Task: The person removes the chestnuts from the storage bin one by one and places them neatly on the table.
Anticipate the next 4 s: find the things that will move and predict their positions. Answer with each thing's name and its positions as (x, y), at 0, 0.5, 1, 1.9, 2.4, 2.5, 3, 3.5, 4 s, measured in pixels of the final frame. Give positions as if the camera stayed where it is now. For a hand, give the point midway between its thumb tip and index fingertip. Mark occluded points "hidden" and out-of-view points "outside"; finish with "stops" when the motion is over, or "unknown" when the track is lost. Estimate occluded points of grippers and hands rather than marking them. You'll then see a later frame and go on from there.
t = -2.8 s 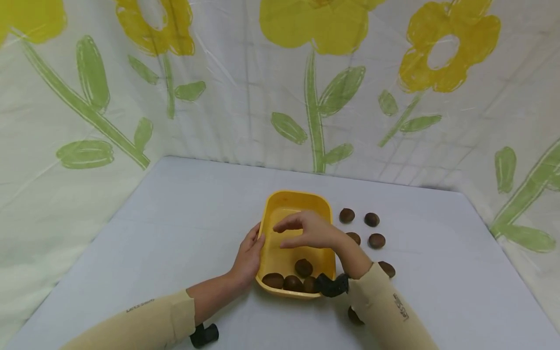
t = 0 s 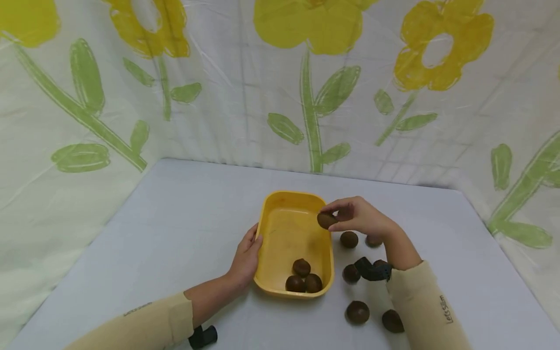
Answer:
brown chestnut: (326, 220) (358, 207) (392, 207) (397, 220) stops
right hand: (321, 222) (353, 208) (387, 207) (394, 218) (393, 219) (393, 220) (400, 207) (377, 199) (348, 197)

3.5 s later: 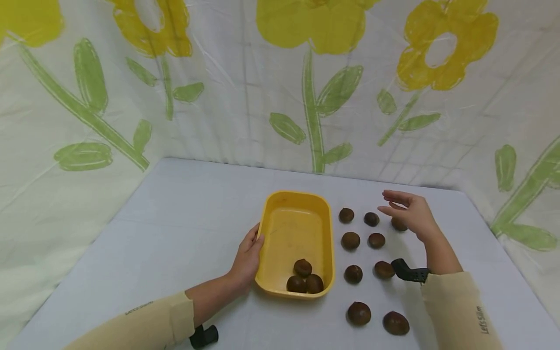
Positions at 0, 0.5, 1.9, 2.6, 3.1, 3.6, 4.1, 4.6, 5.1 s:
brown chestnut: (303, 267) (303, 267) (303, 267) (303, 267) (299, 268) (295, 252) (318, 238) (362, 233) (391, 238)
right hand: (379, 199) (349, 197) (278, 223) (291, 264) (296, 276) (291, 259) (313, 241) (356, 236) (385, 238)

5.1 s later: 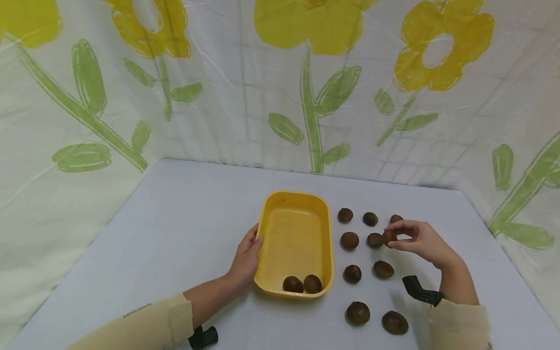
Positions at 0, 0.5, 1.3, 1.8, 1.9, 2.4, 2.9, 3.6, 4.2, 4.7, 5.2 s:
brown chestnut: (389, 237) (403, 243) stops
right hand: (384, 237) (398, 242) (398, 246) (400, 244) (401, 243) (412, 239) (408, 223) (360, 214) (316, 221) (292, 235) (282, 255)

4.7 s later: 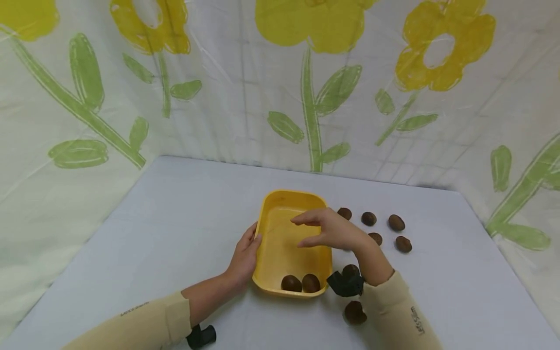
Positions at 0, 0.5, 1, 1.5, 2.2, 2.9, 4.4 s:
right hand: (291, 234) (281, 254) (277, 257) (282, 282) (290, 291) (288, 286) (293, 295)

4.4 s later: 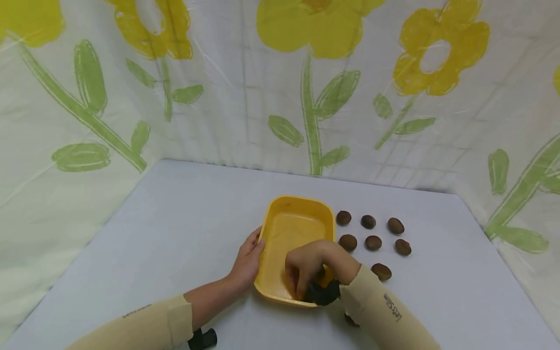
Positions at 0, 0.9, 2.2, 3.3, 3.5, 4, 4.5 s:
brown chestnut: (296, 287) (317, 241) (414, 263) (410, 279) stops
right hand: (293, 297) (309, 238) (413, 255) (409, 270) (409, 269) (415, 253) (394, 233)

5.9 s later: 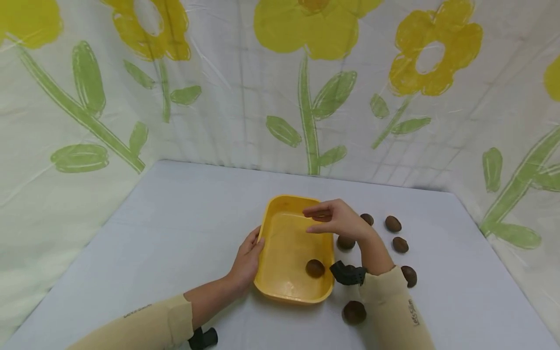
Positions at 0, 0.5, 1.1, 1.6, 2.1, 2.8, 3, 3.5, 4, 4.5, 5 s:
brown chestnut: (315, 268) (315, 268) (315, 268) (311, 266) (307, 254) (329, 236) (344, 239) (386, 253) (412, 283) (421, 315) (420, 316)
right hand: (302, 221) (291, 238) (305, 261) (310, 271) (301, 257) (322, 238) (338, 239) (384, 254) (410, 282) (418, 313) (415, 314)

